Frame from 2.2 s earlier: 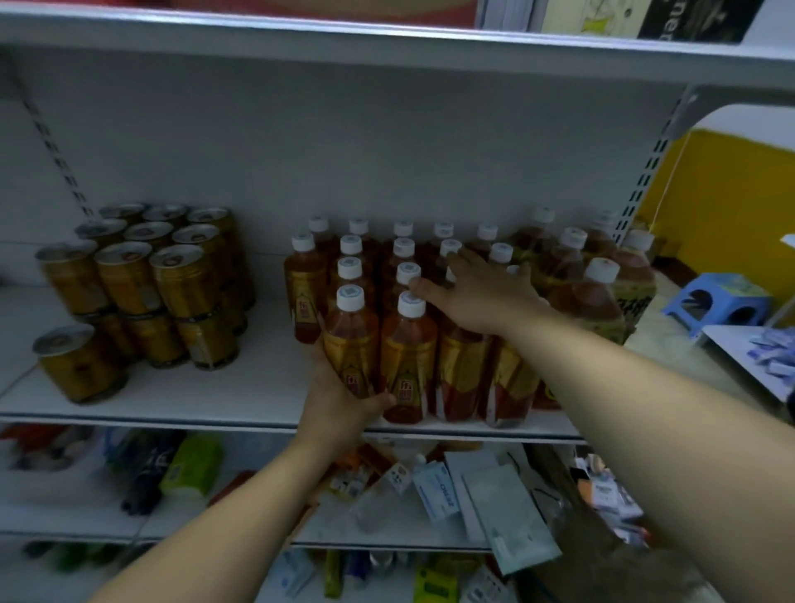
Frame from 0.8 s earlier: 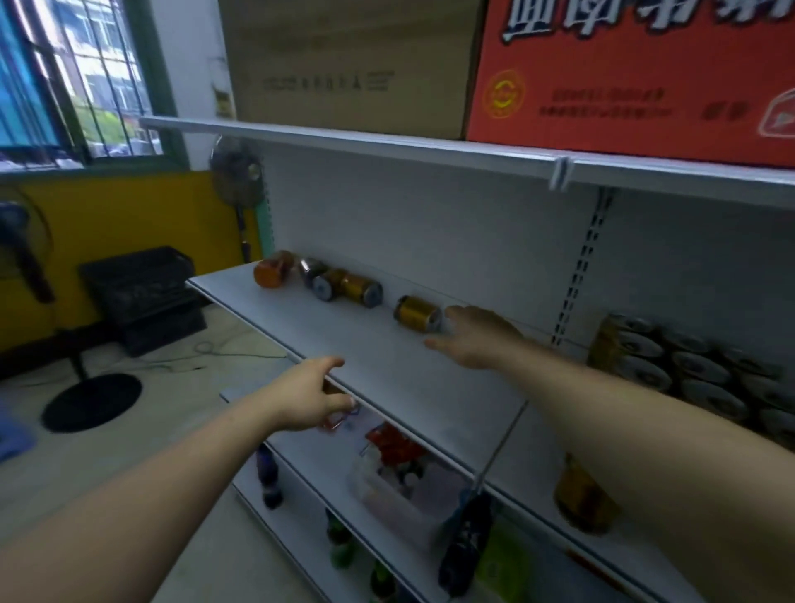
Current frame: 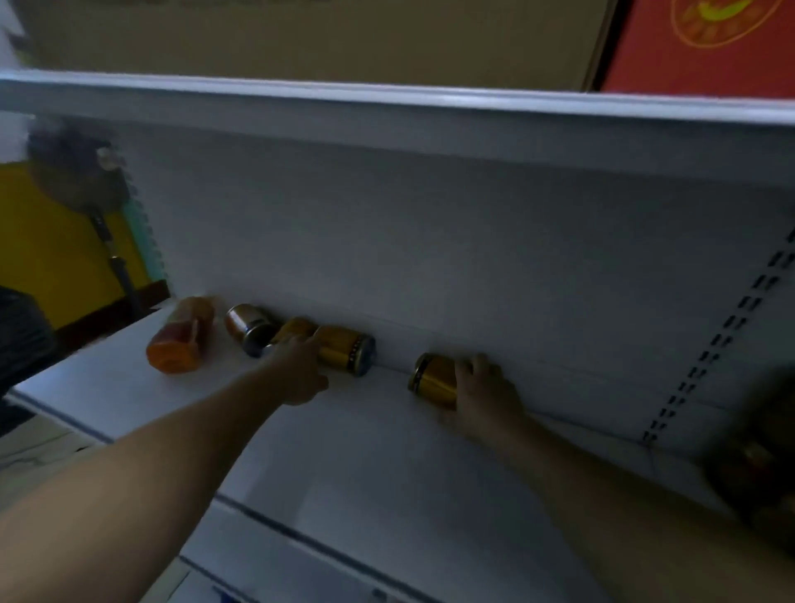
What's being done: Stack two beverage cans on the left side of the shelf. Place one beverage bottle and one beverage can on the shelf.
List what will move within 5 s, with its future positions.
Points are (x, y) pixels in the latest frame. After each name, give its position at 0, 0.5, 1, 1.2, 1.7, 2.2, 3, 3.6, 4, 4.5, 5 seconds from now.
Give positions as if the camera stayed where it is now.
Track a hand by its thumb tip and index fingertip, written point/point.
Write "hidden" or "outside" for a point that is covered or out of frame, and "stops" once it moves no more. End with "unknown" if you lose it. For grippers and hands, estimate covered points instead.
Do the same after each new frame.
gold beverage can: (436, 379) (442, 402) (467, 416) (491, 448) (538, 507) outside hidden outside outside outside outside
gold beverage can: (344, 351) (347, 355) (385, 390) (406, 430) (429, 475) (477, 526) outside outside outside outside outside
left hand: (329, 383)/(326, 336) (330, 353)/(339, 317) (383, 401)/(385, 357) (415, 442)/(427, 373) (459, 520)/(426, 433) (508, 569)/(477, 479) outside outside outside outside outside
right hand: (433, 411)/(459, 361) (424, 427)/(465, 395) (451, 424)/(503, 369) (457, 447)/(498, 401) (496, 519)/(539, 466) outside/(625, 580) unknown

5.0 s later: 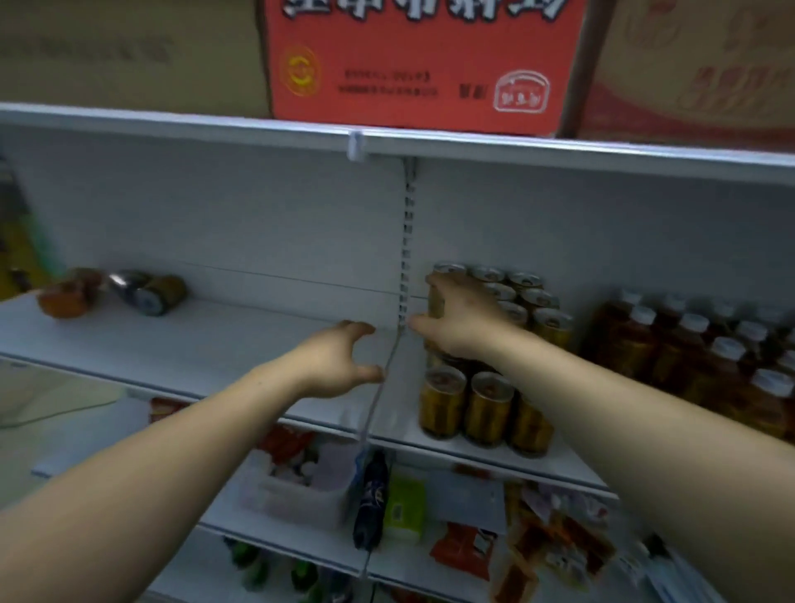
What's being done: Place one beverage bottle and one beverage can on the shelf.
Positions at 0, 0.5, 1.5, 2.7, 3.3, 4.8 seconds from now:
gold beverage can: (127, 286) (127, 286) (122, 275) (186, 357) outside (569, 371)
iced tea bottle with white cap: (70, 293) (70, 293) (80, 285) (131, 316) (381, 447) (502, 372)
left hand: (388, 369)/(372, 321) (107, 369)/(107, 330) (85, 278)/(66, 267) (103, 318)/(123, 317) (366, 447)/(389, 434) (534, 391)/(507, 356)
right hand: (406, 313)/(423, 276) (132, 301)/(173, 266) (110, 286)/(140, 268) (167, 354)/(208, 334) (411, 602)/outside (545, 385)/(572, 346)

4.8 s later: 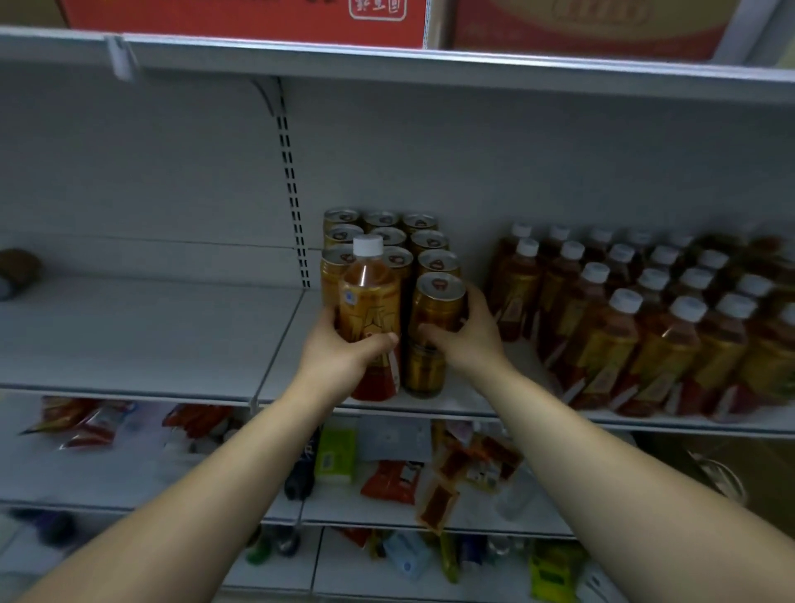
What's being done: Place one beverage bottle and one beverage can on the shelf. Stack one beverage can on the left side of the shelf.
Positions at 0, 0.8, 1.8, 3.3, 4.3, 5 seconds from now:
gold beverage can: (15, 271) (15, 271) (15, 271) (15, 271) outside (11, 311)
iced tea bottle with white cap: (369, 320) (550, 328) (529, 314) hidden hidden hidden
left hand: (395, 335)/(370, 302) (575, 357)/(537, 301) (558, 346)/(514, 300) outside outside outside
right hand: (416, 326)/(443, 283) (597, 265)/(612, 257) (601, 275)/(600, 280) outside/(21, 232) outside/(13, 257) outside/(14, 288)

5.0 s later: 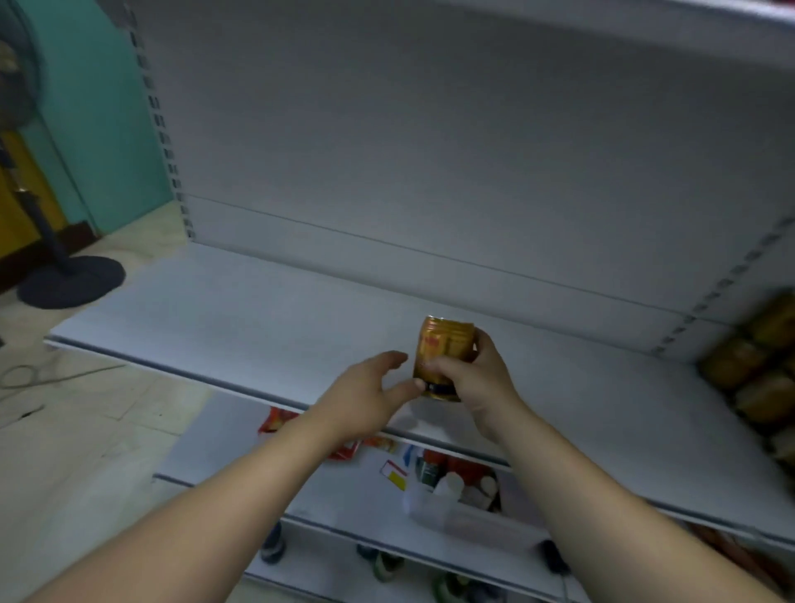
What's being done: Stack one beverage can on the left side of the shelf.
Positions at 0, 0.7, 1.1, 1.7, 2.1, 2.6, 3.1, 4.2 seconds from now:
gold beverage can: (443, 356) outside outside outside outside outside stops
left hand: (424, 378)/(408, 348) outside/(780, 461) (752, 502)/(713, 442) outside outside outside outside outside
right hand: (425, 364)/(449, 329) outside outside outside outside outside outside outside

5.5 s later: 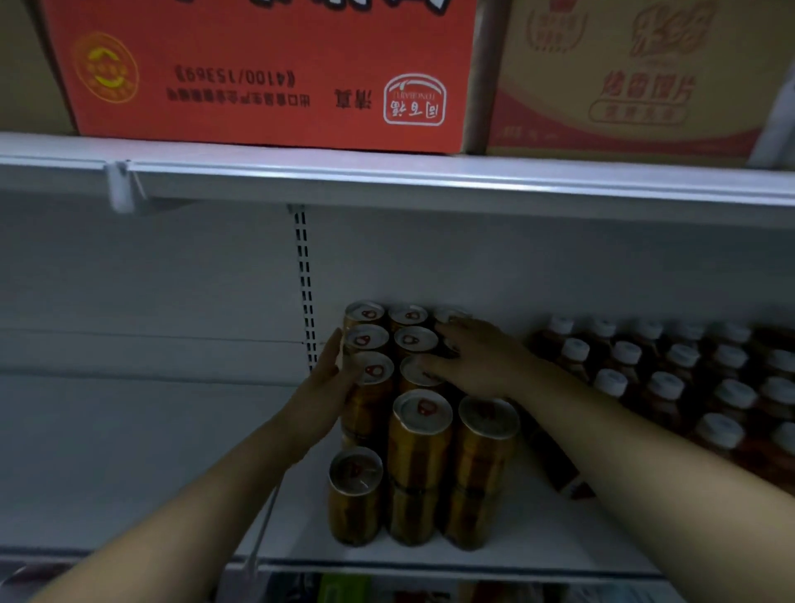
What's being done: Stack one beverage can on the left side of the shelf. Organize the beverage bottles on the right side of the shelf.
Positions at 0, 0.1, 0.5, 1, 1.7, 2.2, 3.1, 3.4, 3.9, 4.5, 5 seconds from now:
left hand: (360, 352)/(345, 324) (361, 394)/(334, 354) (389, 501)/(371, 426) (434, 494)/(378, 404) (514, 449)/(484, 361) (585, 430)/(536, 359) (633, 381)/(608, 345) (655, 398)/(598, 354) (658, 440)/(602, 368) (641, 426)/(608, 373) (727, 423)/(648, 353)
right hand: (409, 355)/(417, 327) (419, 371)/(428, 341) (425, 399)/(444, 361) (439, 403)/(449, 372) (590, 395)/(598, 356) (669, 379)/(652, 367) (654, 358)/(649, 315) (655, 358)/(638, 344) (650, 363)/(639, 334) (662, 355)/(659, 355) (770, 390)/(715, 363)

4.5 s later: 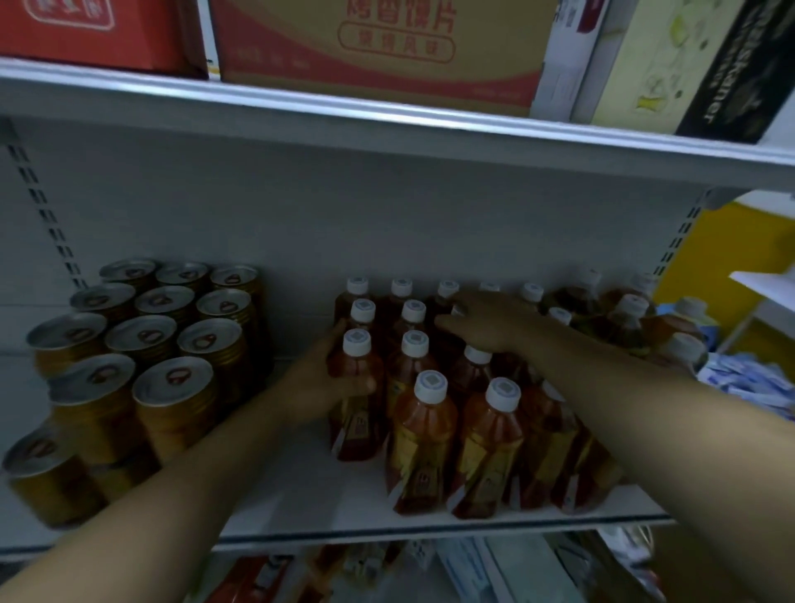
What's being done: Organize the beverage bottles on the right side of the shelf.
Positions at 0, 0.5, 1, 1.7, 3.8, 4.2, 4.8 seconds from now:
left hand: (384, 388)/(373, 335) (428, 382)/(385, 312) (463, 453)/(416, 368) (477, 446)/(416, 351) unknown
right hand: (432, 316)/(450, 316) (489, 348)/(484, 323) (513, 378)/(499, 344) (524, 421)/(528, 333) (643, 317)/(640, 273) unknown

